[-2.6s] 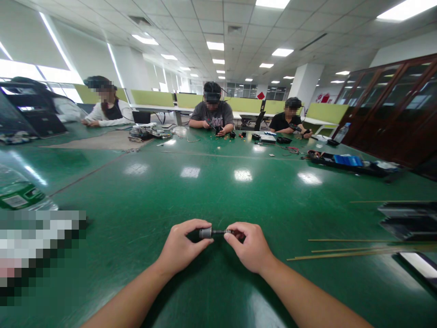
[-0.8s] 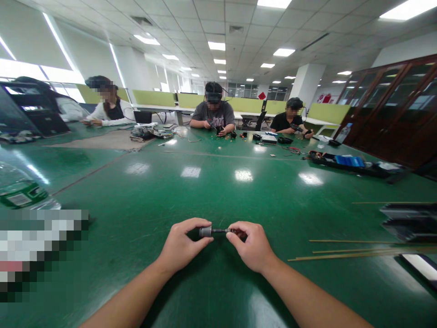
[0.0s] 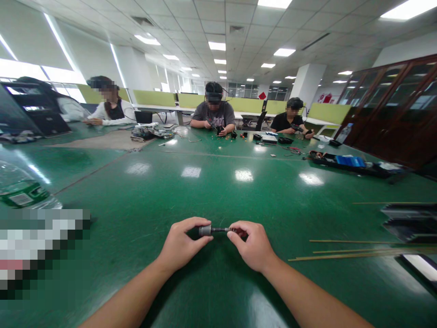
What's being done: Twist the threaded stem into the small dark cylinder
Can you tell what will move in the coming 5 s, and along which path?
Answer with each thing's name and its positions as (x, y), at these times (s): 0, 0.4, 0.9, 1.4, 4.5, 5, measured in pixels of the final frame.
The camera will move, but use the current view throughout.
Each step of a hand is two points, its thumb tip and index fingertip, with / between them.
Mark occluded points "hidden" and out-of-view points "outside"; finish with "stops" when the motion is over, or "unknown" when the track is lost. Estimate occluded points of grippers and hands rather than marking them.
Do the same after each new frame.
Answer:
small dark cylinder with threaded stem: (206, 231) (206, 230) (206, 230) (206, 229) (46, 323) (46, 323)
right hand: (231, 233)/(228, 234) (231, 232)/(228, 233) (231, 232)/(228, 234) (231, 231)/(229, 233) (222, 259)/(213, 260) (222, 263)/(212, 261)

